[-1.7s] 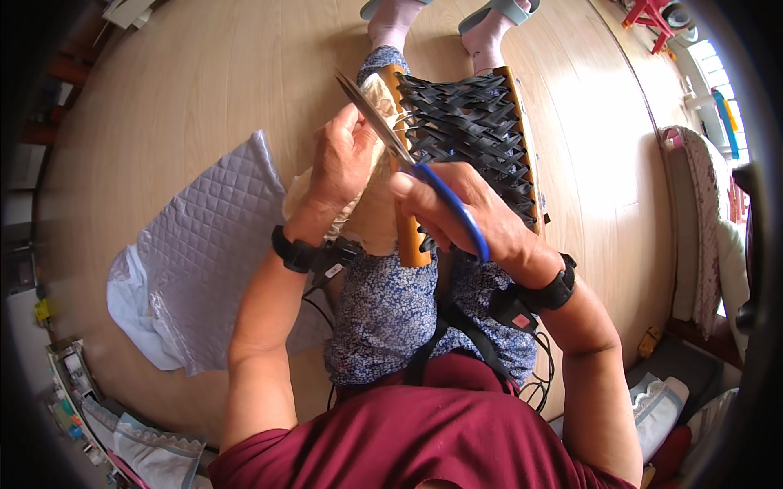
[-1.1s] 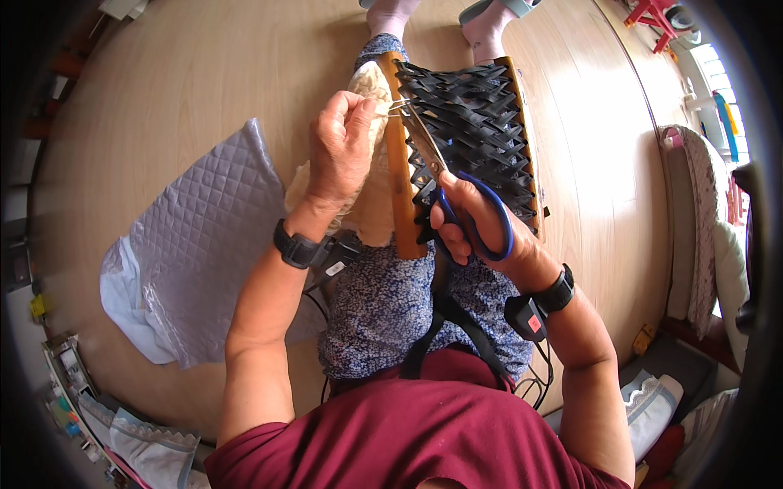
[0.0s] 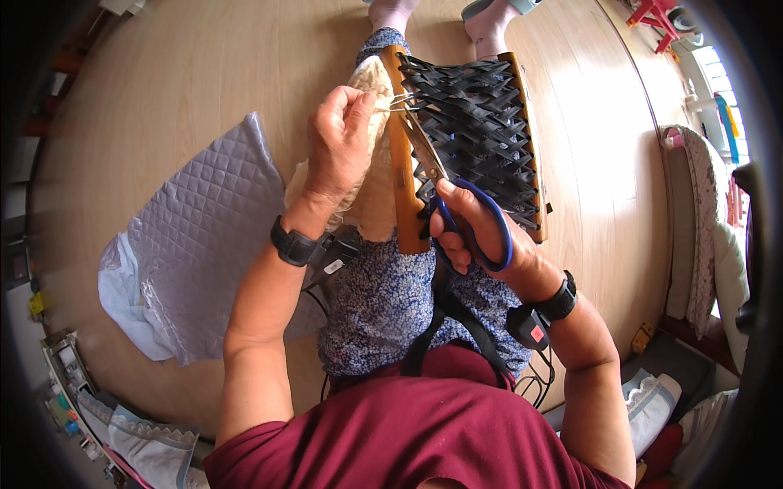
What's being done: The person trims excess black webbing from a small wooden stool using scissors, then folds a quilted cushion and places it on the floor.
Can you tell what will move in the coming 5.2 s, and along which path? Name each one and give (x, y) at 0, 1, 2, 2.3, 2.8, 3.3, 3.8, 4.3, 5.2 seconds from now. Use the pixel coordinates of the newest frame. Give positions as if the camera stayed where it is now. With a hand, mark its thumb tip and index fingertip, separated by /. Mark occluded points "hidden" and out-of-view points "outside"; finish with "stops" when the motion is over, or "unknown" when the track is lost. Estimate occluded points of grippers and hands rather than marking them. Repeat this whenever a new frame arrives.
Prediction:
blue-handled scissors: (443, 183) (472, 184) (533, 152) (530, 153) (565, 176) (563, 199) (563, 197) (545, 200) (553, 204)
wooden stool with black webbing: (470, 134) (470, 134) (463, 151) (466, 148) (473, 151) stops
beige cloth pad: (369, 159) (154, 274) (255, 229) stops
white string scrap: (396, 103) (394, 101) (309, 98) (299, 93) (321, 97) (346, 115) stops
left hand: (371, 94)/(366, 109) (111, 261)/(118, 251) (295, 80)/(307, 80) (289, 83)/(300, 88) (324, 89)/(327, 80) (491, 220)/(505, 213) (497, 233)/(504, 225) (500, 220)/(507, 220) (503, 219)/(507, 210)
right hand: (444, 182)/(443, 234) (461, 199)/(468, 235) (521, 170)/(534, 173) (519, 166)/(532, 165) (557, 180)/(549, 183) (560, 198)/(550, 204) (557, 202)/(546, 201) (537, 216)/(531, 211) (542, 212)/(538, 214)

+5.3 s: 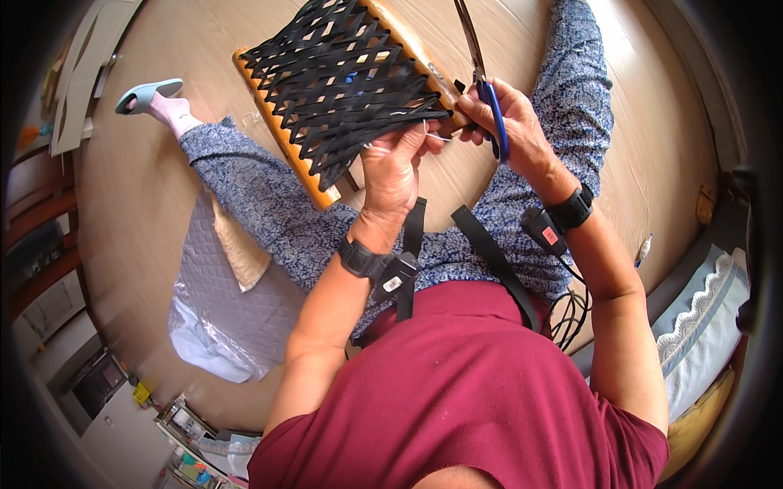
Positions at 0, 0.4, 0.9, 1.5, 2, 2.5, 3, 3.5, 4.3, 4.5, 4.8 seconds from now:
blue-handled scissors: (481, 79) (479, 53) (479, 63) stops
wooden stool with black webbing: (345, 88) (341, 85) (341, 85) (341, 85) (341, 85) (341, 85) (341, 85) (341, 85) (343, 80) (347, 79) (363, 17)
white string scrap: (434, 134) (429, 127) (427, 124) (221, 124) (251, 122) (272, 148) stops
left hand: (424, 124)/(425, 109) (411, 127)/(420, 125) (397, 112)/(394, 106) (189, 138)/(205, 137) (253, 128)/(240, 112) (344, 167)/(336, 150) (256, 176)/(262, 177) (222, 161)/(200, 150) (283, 122)/(314, 134) (270, 110)/(299, 118) (259, 136)/(267, 134)
right hand: (462, 97)/(466, 103) (459, 69)/(468, 75) (484, 82)/(495, 76) (488, 90)/(485, 83) (385, 157)/(384, 162) (409, 171)/(412, 183) (416, 179)/(422, 187) (302, 167)/(278, 139) (411, 76)/(430, 83) (412, 76)/(425, 91) (429, 4)/(436, 27)

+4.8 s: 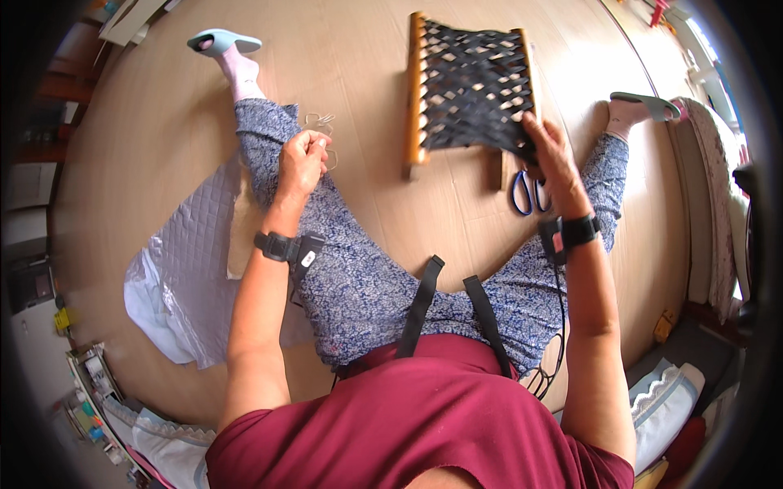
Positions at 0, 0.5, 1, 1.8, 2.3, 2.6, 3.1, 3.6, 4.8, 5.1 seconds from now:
wooden stool with black webbing: (473, 93) (483, 78) (483, 78) (483, 78) (483, 78) (483, 78) (483, 78) (483, 78) (424, 117) (419, 130)
white string scrap: (318, 122) (334, 135) (348, 147) (445, 194) (462, 186) (494, 208) (502, 198) (579, 151) (548, 149) (548, 149)
left hand: (324, 140)/(330, 143) (338, 154)/(332, 118) (348, 147)/(344, 144) (438, 196)/(449, 181) (463, 184)/(463, 185) (496, 207)/(501, 206) (478, 205)/(484, 185) (381, 127)/(382, 116) (326, 161)/(342, 168) (314, 166)/(331, 174)
right hand: (527, 111)/(520, 129) (588, 169)/(575, 175) (591, 182)/(574, 183) (587, 180)/(569, 180) (549, 191)/(539, 195) (506, 212)/(488, 217) (514, 199)/(504, 205) (581, 155)/(572, 158) (512, 138)/(503, 138) (473, 96)/(459, 85)

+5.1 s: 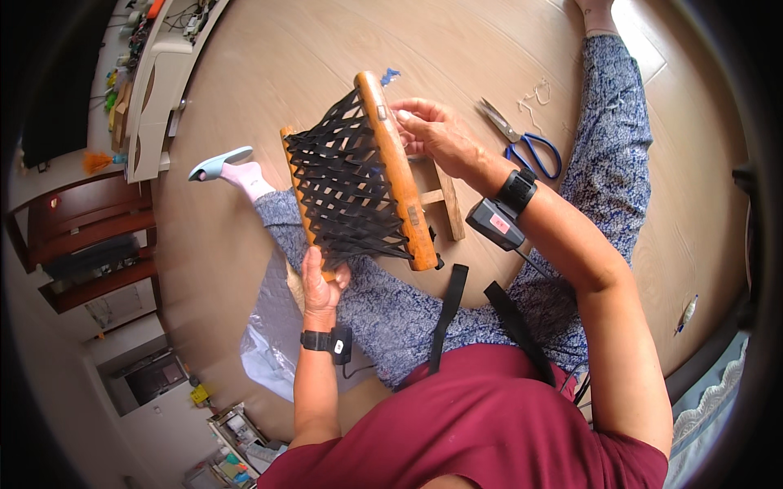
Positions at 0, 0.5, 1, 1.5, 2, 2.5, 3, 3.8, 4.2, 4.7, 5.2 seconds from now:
wooden stool with black webbing: (365, 181) (351, 188) (328, 197) (356, 181) (397, 187) (413, 180) stops
left hand: (309, 249)/(332, 242) (291, 254)/(310, 255) (292, 262)/(317, 269) (357, 240)/(374, 235) (363, 237)/(365, 225) (357, 191)/(351, 183) (345, 179)/(343, 176) (352, 206)/(351, 201) (335, 194)/(334, 194) (341, 198)/(342, 199) (358, 202)/(356, 201)
right hand: (396, 114)/(384, 107) (422, 105)/(430, 111) (451, 109)/(473, 69) (410, 173)/(418, 150) (480, 172)/(489, 146) stops

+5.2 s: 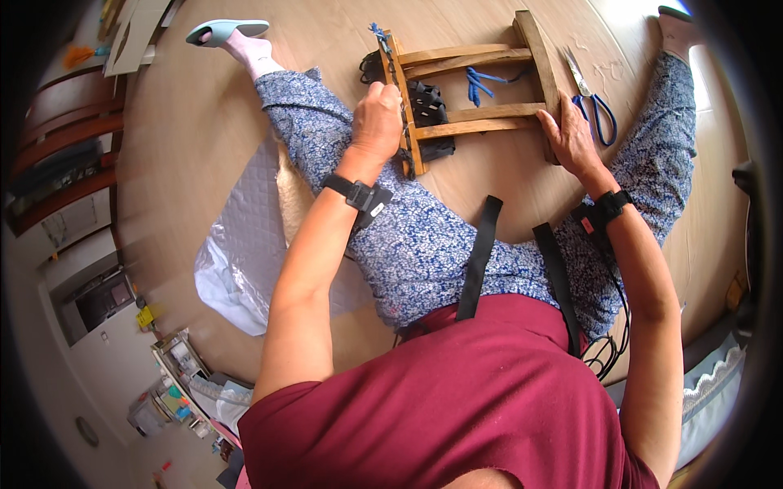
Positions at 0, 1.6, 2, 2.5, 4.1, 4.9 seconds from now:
left hand: (397, 99)/(395, 97) (388, 103)/(391, 97) (400, 108)/(402, 101) (377, 98)/(378, 102) (513, 13)/(512, 7) (345, 33)/(349, 37)

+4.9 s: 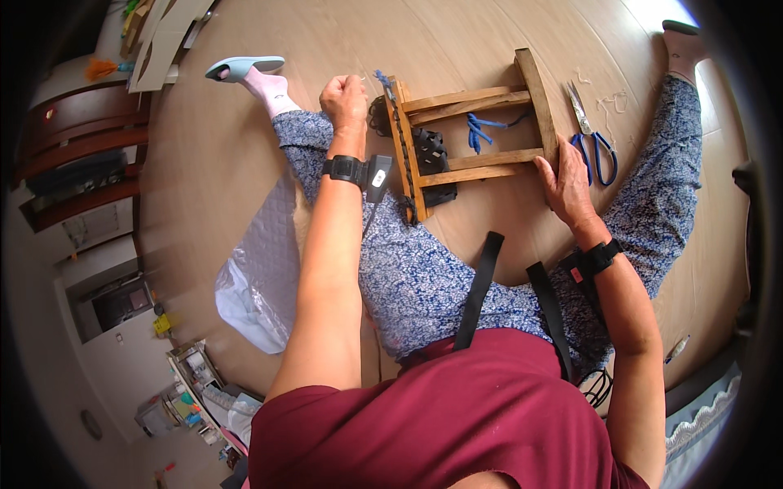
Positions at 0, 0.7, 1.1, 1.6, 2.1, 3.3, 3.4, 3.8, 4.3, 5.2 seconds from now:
wooden stool with black webbing: (471, 137) (473, 127) (472, 135) (476, 166) (432, 112) (468, 145) (469, 145) (466, 146) (465, 144) (460, 143)
left hand: (354, 76)/(359, 80) (507, 96)/(474, 45) (419, 158)/(412, 162) (400, 179)/(386, 138) (313, 120)/(354, 122) (399, 124)/(374, 106) (401, 111)/(385, 90) (399, 97)/(396, 98) (400, 105)/(397, 102) (372, 77)/(369, 85)
right hand: (538, 160)/(559, 134) (535, 158)/(555, 134) (544, 162)/(560, 134) (560, 162)/(573, 131) (591, 49)/(552, 67) (527, 120)/(543, 111) (527, 123)/(542, 105) (530, 147)/(546, 128) (530, 157)/(546, 135) (519, 170)/(542, 152)

